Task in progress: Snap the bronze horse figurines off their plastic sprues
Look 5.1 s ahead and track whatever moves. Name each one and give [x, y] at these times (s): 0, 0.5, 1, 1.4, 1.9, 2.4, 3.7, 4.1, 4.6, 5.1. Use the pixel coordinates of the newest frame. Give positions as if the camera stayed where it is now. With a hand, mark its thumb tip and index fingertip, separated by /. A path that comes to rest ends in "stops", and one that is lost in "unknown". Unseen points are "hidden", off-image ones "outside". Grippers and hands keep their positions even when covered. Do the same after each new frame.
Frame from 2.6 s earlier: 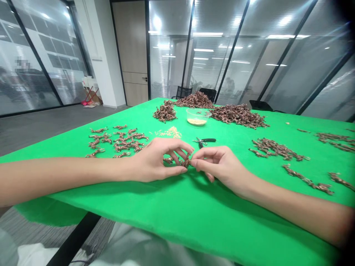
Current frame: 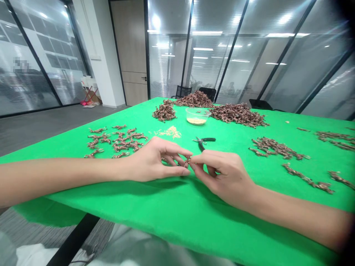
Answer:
left hand: [189, 176]/[195, 159] [189, 178]/[200, 163] [189, 179]/[202, 165] [187, 180]/[202, 164] [187, 180]/[201, 164] [187, 180]/[199, 166] [188, 175]/[193, 157] [188, 173]/[190, 155] [188, 168]/[187, 151] [186, 168]/[188, 150]
right hand: [196, 165]/[192, 170] [195, 166]/[193, 172] [194, 166]/[192, 172] [195, 167]/[193, 173] [194, 167]/[193, 175] [194, 168]/[192, 175] [195, 165]/[194, 170] [198, 171]/[194, 175] [198, 186]/[197, 193] [200, 172]/[197, 178]

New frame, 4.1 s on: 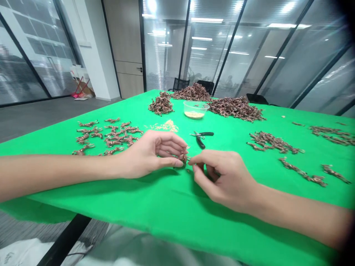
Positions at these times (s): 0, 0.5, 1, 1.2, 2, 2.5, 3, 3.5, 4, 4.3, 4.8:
bronze horse figurine: [183, 158] [181, 155] [182, 155] [181, 156] [181, 157] [181, 160] [186, 165] [181, 158] [179, 159] [180, 161] hidden
left hand: [186, 169]/[187, 150] [185, 164]/[184, 146] [184, 165]/[185, 146] [181, 164]/[184, 147] [182, 165]/[185, 149] [184, 169]/[187, 153] [193, 175]/[189, 161] [185, 162]/[187, 159] [181, 162]/[184, 161] [178, 163]/[185, 161] [179, 164]/[180, 163]
right hand: [196, 168]/[191, 171] [195, 183]/[195, 189] [198, 168]/[195, 174] [201, 183]/[192, 185] [189, 166]/[192, 173] [187, 155]/[196, 167] [188, 156]/[192, 165] [186, 152]/[193, 163] [182, 158]/[187, 165] [181, 160]/[187, 164] [181, 162]/[186, 168]

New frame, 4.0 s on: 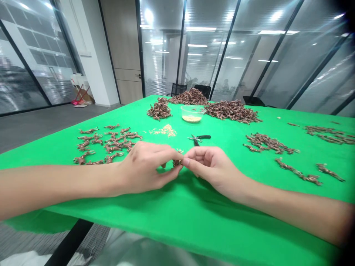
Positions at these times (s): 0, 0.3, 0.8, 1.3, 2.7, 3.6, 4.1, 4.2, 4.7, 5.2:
left hand: [179, 166]/[182, 164] [176, 167]/[183, 164] [177, 167]/[178, 166] [178, 168]/[178, 167] [185, 180]/[187, 160] [185, 182]/[188, 162] stops
right hand: [179, 162]/[185, 168] [178, 164]/[185, 167] [179, 165]/[184, 171] [181, 171]/[183, 173] [188, 168]/[185, 172] [188, 169]/[186, 174] stops

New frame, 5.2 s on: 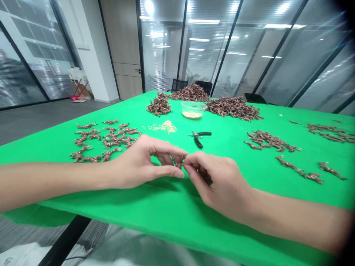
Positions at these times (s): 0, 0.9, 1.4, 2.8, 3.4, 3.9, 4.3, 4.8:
bronze horse figurine: [179, 163] [179, 164] [179, 165] [178, 172] [176, 168] [177, 166] [177, 168] [179, 170]
left hand: [183, 178]/[191, 158] [183, 178]/[192, 158] [183, 180]/[190, 160] [180, 178]/[191, 166] [180, 178]/[190, 166] [181, 176]/[188, 165] [182, 176]/[189, 166] [187, 175]/[183, 172]
right hand: [189, 167]/[187, 171] [189, 166]/[187, 169] [189, 166]/[187, 170] [175, 172]/[189, 182] [176, 173]/[184, 175] [177, 171]/[185, 174] [178, 172]/[184, 176] [185, 167]/[191, 179]

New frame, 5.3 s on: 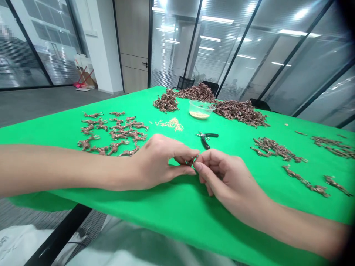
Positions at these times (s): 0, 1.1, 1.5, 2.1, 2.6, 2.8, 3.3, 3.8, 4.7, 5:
bronze horse figurine: [190, 162] [192, 167] [192, 176] [192, 175] [192, 178] [191, 171] [186, 167] [190, 166] [194, 171] [195, 173]
left hand: [194, 172]/[198, 161] [198, 183]/[198, 160] [196, 187]/[201, 167] [196, 193]/[201, 169] [198, 199]/[202, 171] [196, 191]/[201, 164] [194, 189]/[193, 160] [194, 178]/[199, 170] [194, 183]/[200, 188] [198, 187]/[203, 182]
right hand: [196, 164]/[199, 175] [201, 175]/[203, 187] [203, 174]/[203, 180] [203, 178]/[204, 183] [204, 180]/[203, 185] [205, 180]/[204, 184] [205, 179]/[203, 184] [205, 177]/[204, 183] [205, 174]/[204, 179] [205, 174]/[204, 181]

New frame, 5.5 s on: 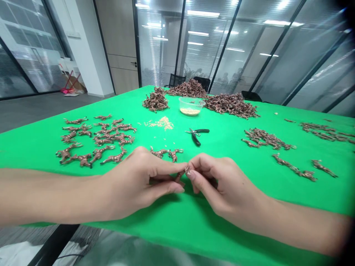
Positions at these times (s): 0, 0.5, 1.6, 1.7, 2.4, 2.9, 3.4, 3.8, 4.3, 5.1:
bronze horse figurine: [183, 174] [184, 174] [182, 169] [182, 170] [182, 171] [182, 170] [182, 168] [181, 168] [181, 170] [183, 166]
left hand: [183, 189]/[190, 184] [191, 194]/[194, 191] [188, 185]/[199, 177] [189, 187]/[200, 180] [188, 188]/[195, 191] [188, 186]/[197, 185] [193, 189]/[193, 178] [194, 189]/[185, 174] [193, 193]/[183, 177] [177, 173]/[186, 167]
right hand: [191, 174]/[194, 183] [194, 173]/[192, 177] [183, 170]/[189, 172] [183, 169]/[190, 173] [186, 170]/[191, 177] [182, 173]/[190, 177] [186, 169]/[187, 175] [187, 171]/[186, 175] [188, 171]/[187, 178] [180, 171]/[190, 180]

